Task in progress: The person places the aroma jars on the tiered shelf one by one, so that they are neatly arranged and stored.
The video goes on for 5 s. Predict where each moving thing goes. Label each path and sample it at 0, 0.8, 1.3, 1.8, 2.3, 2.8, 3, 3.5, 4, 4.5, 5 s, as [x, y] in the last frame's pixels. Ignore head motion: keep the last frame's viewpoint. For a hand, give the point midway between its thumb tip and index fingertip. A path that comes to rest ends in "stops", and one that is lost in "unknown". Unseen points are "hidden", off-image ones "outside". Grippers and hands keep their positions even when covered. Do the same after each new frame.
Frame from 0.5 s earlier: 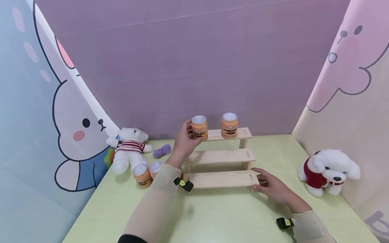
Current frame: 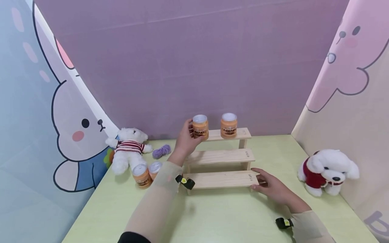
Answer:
left hand: [198, 127] [198, 127] [196, 128] [188, 133] [185, 138] [179, 147] [176, 151] [172, 163] [169, 171] [167, 178] [166, 184]

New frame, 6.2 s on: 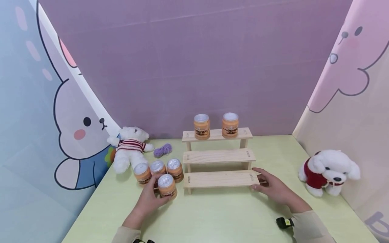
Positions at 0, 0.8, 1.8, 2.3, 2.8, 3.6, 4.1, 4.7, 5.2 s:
orange aroma jar with silver lid: [167, 186] [167, 187] [166, 185] [165, 181] [168, 175] [181, 165] [191, 160] [205, 152] [211, 149]
left hand: [166, 187] [167, 187] [166, 185] [165, 180] [166, 175] [181, 165] [191, 160] [204, 154] [211, 150]

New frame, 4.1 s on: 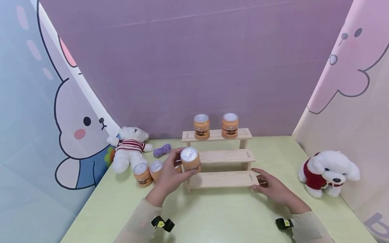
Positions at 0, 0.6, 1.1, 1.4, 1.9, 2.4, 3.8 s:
orange aroma jar with silver lid: [191, 160] [204, 153] [211, 150] [215, 148] [221, 147] [226, 147] [232, 148]
left hand: [191, 161] [204, 154] [211, 150] [215, 148] [221, 147] [226, 147] [229, 148]

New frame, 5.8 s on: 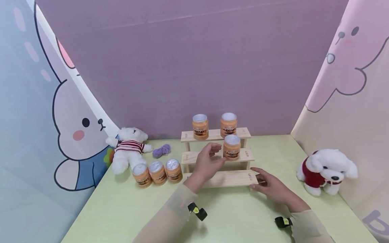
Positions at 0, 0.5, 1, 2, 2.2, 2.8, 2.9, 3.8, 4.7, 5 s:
left hand: [223, 153] [214, 156] [201, 159] [162, 159] [156, 160] [142, 164] [142, 165] [139, 172] stops

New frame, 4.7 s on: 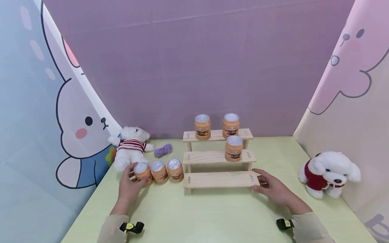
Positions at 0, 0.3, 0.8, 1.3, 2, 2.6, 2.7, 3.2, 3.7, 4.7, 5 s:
orange aroma jar with silver lid: [143, 173] [142, 173] [140, 171] [136, 167] [139, 162] [153, 156] [156, 155] [173, 152] [186, 151] [203, 150] [203, 150]
left hand: [140, 170] [139, 169] [137, 168] [133, 164] [135, 159] [149, 153] [153, 153] [171, 150] [185, 148] [202, 146] [202, 148]

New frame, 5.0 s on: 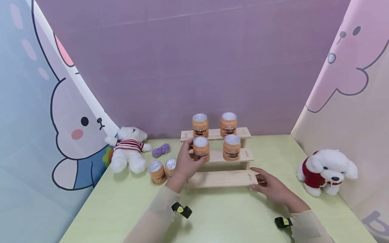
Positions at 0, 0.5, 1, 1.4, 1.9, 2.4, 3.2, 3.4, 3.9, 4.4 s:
left hand: [200, 147] [201, 148] [200, 148] [200, 148] [193, 151] [181, 156] [160, 165] [155, 165] [153, 169] [156, 170]

